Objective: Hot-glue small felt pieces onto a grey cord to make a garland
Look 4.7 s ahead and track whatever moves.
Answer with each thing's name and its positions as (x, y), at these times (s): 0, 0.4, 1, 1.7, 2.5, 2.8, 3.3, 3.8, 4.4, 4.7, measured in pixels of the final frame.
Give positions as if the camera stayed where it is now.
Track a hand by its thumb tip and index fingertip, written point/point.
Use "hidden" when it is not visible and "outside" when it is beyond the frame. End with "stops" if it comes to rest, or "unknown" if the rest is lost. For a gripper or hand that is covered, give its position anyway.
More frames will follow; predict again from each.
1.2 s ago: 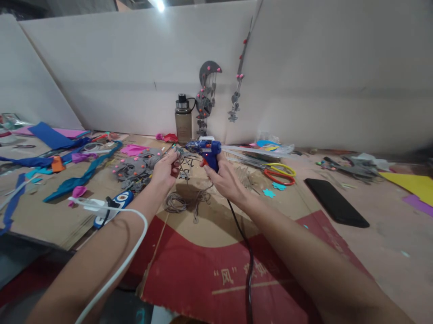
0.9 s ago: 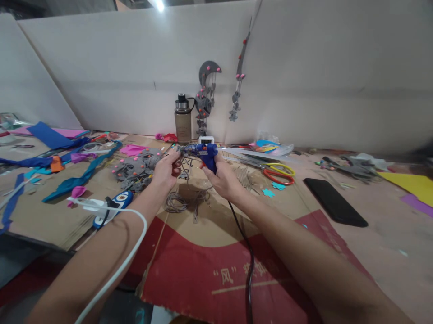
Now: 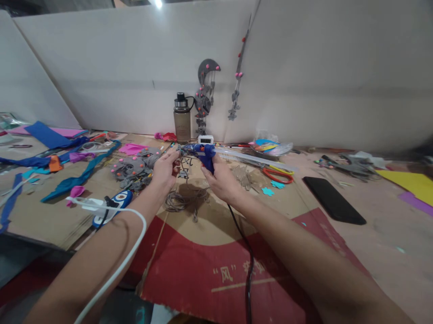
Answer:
blue hot glue gun: (204, 153) (204, 154) (218, 161) (208, 165) (213, 163) (213, 163) (225, 166) (225, 166) hidden hidden
small grey felt piece: (179, 149) (178, 149) (186, 152) (189, 153) (188, 154) (186, 152) (183, 152) (195, 157) (200, 157) (201, 159)
grey cord: (183, 200) (183, 200) (183, 200) (183, 200) (183, 200) (183, 200) (185, 199) (189, 199) stops
left hand: (182, 153)/(177, 154) (181, 152)/(176, 153) (187, 154)/(183, 154) (188, 154)/(186, 154) (190, 156)/(184, 155) (188, 154)/(182, 154) (185, 155)/(180, 155) (192, 159)/(191, 158) (203, 161)/(198, 158) (202, 160)/(198, 160)
right hand: (203, 166)/(200, 155) (202, 168)/(200, 158) (218, 167)/(221, 168) (210, 163)/(213, 166) (215, 168)/(211, 167) (221, 183)/(217, 181) (197, 186)/(204, 194) (194, 164)/(205, 157) (205, 159)/(206, 163) (205, 159)/(206, 165)

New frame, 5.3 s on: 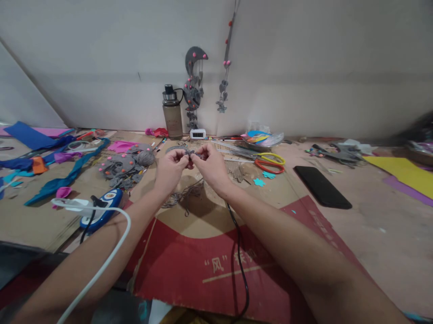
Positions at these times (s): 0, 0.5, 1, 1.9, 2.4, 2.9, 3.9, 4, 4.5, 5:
left hand: (191, 156)/(190, 157) (194, 160)/(193, 159) (187, 156)/(184, 157) (193, 157)/(192, 158) (194, 164)/(193, 165) (186, 162)/(186, 163) (192, 159)/(188, 156) stops

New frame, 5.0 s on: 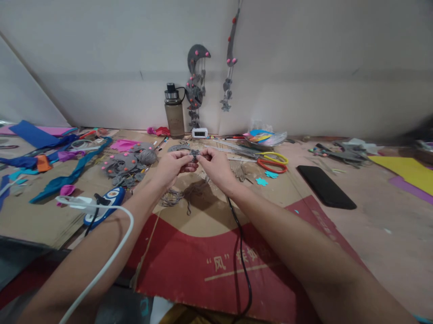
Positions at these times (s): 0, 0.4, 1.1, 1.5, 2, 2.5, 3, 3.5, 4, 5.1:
blue hot glue gun: hidden hidden hidden hidden (216, 156) (216, 156) (210, 158) (201, 144) (199, 151) (198, 153)
small grey felt piece: (195, 154) (193, 155) (195, 154) (191, 154) (188, 151) (163, 137) (176, 144) (168, 143) (172, 147) (173, 147)
left hand: (197, 156)/(193, 159) (195, 157)/(191, 161) (194, 157)/(191, 157) (191, 154)/(188, 155) (190, 153)/(188, 154) (163, 138)/(165, 138) (178, 147)/(176, 148) (170, 147)/(169, 149) (174, 149)/(173, 153) (177, 150)/(174, 153)
right hand: (199, 156)/(199, 160) (196, 157)/(197, 161) (199, 157)/(200, 159) (196, 158)/(198, 155) (192, 160)/(188, 164) (205, 150)/(206, 156) (211, 162)/(212, 164) (197, 158)/(198, 147) (198, 164)/(196, 154) (199, 166)/(197, 158)

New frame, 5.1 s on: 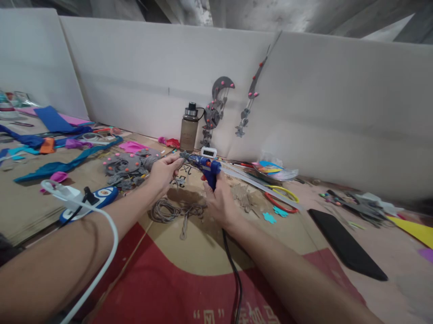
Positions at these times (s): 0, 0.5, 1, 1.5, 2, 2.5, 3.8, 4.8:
blue hot glue gun: (209, 167) (209, 168) (216, 169) (214, 180) (220, 178) stops
small grey felt piece: (184, 157) (184, 157) (181, 156) (187, 159) (193, 162) (196, 165) (198, 166) (200, 169)
left hand: (187, 160)/(183, 162) (188, 160)/(182, 163) (183, 157)/(181, 161) (185, 161)/(185, 162) (190, 165)/(191, 165) (196, 168)/(194, 168) (200, 168)/(196, 170) (201, 169)/(197, 174)
right hand: (206, 181)/(205, 173) (207, 182)/(205, 174) (212, 179)/(212, 174) (216, 178)/(224, 180) (191, 165)/(197, 160) (201, 166)/(199, 167) (202, 168)/(201, 171) (204, 167)/(202, 171)

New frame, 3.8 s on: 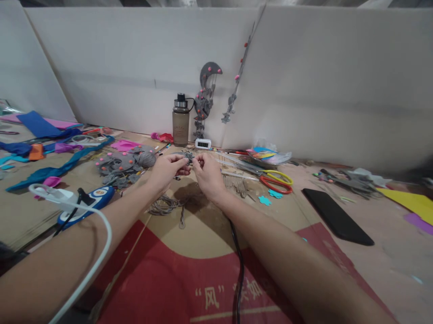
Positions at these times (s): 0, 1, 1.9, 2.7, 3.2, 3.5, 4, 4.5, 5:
red and yellow scissors: (267, 178) (267, 178) (267, 178) (264, 169) (248, 151) (247, 142) (198, 177) stops
small grey felt piece: (190, 158) (192, 161) (181, 154) (161, 143) (167, 146) (163, 145) (169, 142) (173, 142) (174, 143)
left hand: (192, 160)/(188, 162) (193, 161)/(190, 166) (177, 159)/(177, 159) (164, 146)/(160, 149) (168, 148)/(164, 151) (165, 148)/(161, 151) (174, 152)/(171, 153) (177, 149)/(174, 151) (175, 147)/(173, 151)
right hand: (195, 160)/(194, 163) (197, 159)/(195, 163) (214, 158)/(210, 155) (272, 174)/(266, 164) (256, 160)/(248, 147) (243, 150)/(238, 138) (199, 182)/(191, 167) (200, 183)/(193, 171) (206, 184)/(202, 167)

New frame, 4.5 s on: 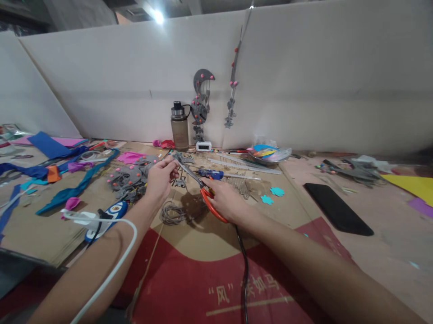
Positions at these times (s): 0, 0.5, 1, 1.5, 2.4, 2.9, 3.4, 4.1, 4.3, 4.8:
red and yellow scissors: (203, 187) (204, 185) (206, 184) (207, 184) (199, 208) (202, 221) stops
small grey felt piece: (176, 157) (177, 158) (178, 158) (178, 159) (162, 154) (187, 162) (186, 165) (203, 176) (203, 176) (195, 175)
left hand: (180, 163)/(177, 165) (178, 161)/(177, 165) (180, 161)/(178, 166) (181, 162)/(179, 168) (161, 156)/(159, 158) (187, 166)/(183, 169) (185, 168)/(181, 170) (204, 181)/(199, 184) (202, 180)/(196, 180) (195, 176)/(189, 178)
right hand: (205, 192)/(197, 180) (210, 192)/(205, 175) (211, 189)/(206, 173) (211, 188)/(207, 174) (202, 213)/(199, 203) (194, 187)/(196, 169) (202, 177)/(202, 169) (207, 180)/(205, 183) (211, 178)/(210, 181) (206, 183)/(207, 181)

